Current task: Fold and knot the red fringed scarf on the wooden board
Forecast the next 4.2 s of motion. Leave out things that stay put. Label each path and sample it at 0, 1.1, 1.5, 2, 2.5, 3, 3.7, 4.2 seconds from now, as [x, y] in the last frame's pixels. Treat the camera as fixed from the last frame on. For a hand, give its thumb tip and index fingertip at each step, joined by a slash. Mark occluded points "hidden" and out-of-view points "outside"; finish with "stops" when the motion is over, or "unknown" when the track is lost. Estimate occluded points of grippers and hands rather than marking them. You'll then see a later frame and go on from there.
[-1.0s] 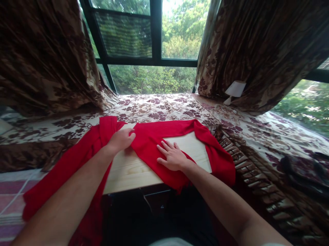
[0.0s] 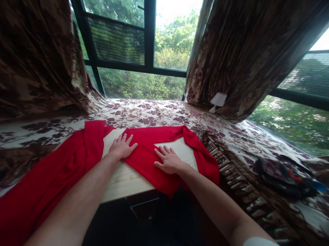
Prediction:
red fringed scarf: [148, 139] [149, 139] [150, 138] [151, 138] [146, 135] [144, 135] [146, 134] [143, 132]
right hand: [154, 163]/[155, 150] [195, 143]/[196, 144] [200, 128]/[201, 127] [193, 128]/[190, 119] [182, 132]/[176, 123] [181, 133]/[175, 123] [186, 128]/[179, 118] [184, 133]/[176, 124]

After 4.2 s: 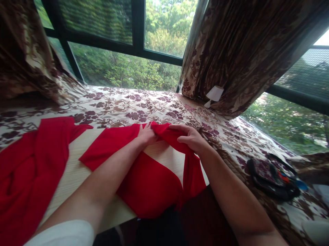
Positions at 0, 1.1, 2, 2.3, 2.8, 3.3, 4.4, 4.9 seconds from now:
red fringed scarf: [126, 135] [130, 146] [130, 146] [130, 146] [129, 151] [126, 159] [131, 154] [129, 172]
left hand: [162, 134]/[160, 125] [145, 179]/[148, 157] [146, 171]/[147, 157] [146, 171]/[147, 157] [146, 172]/[147, 157] [139, 185]/[145, 188] [142, 200]/[156, 205] outside/[145, 236]
right hand: [178, 141]/[169, 127] [153, 177]/[146, 160] [154, 175]/[149, 170] [159, 184]/[167, 184] [193, 227]/[173, 202] [149, 211]/[151, 201] [147, 155]/[152, 142] unknown

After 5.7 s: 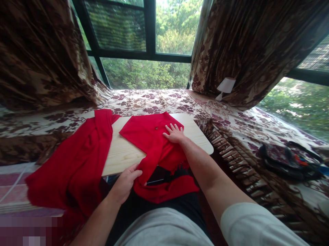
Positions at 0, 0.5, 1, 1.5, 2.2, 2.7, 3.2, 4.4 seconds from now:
left hand: [146, 171]/[150, 164] [147, 161]/[146, 166] [132, 151]/[131, 155] [138, 169]/[140, 166] [122, 167]/[124, 157] [105, 180]/[105, 170] [111, 176]/[112, 171] [94, 204]/[99, 200]

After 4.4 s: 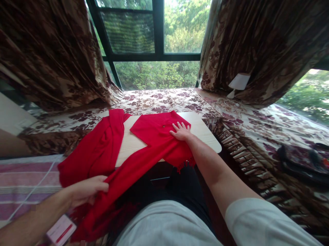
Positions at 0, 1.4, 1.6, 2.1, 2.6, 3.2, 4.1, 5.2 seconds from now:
left hand: [110, 189]/[114, 187] [152, 139]/[150, 140] [152, 139]/[150, 140] [151, 138]/[150, 140] [152, 138]/[150, 141] [151, 138]/[150, 141] [150, 139]/[150, 140] [160, 159]/[164, 151]

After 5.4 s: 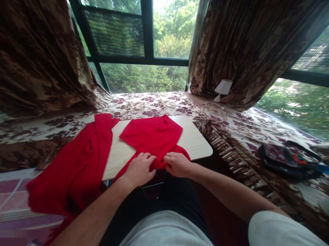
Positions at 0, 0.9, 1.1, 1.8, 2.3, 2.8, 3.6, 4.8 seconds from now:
red fringed scarf: [153, 135] [153, 131] [153, 131] [155, 131] [155, 130] [152, 128] [158, 133] [157, 133]
left hand: [154, 168]/[157, 160] [151, 148]/[156, 151] [149, 145]/[154, 147] [149, 140]/[152, 139] [152, 141]/[155, 140] [161, 138]/[164, 137] [158, 125]/[159, 127] [159, 149]/[160, 152]
right hand: [167, 164]/[167, 164] [141, 195]/[135, 170] [136, 190]/[132, 175] [159, 206]/[146, 199] [177, 186]/[169, 181] [171, 178]/[168, 176] [173, 122]/[172, 122] [200, 116]/[201, 116]

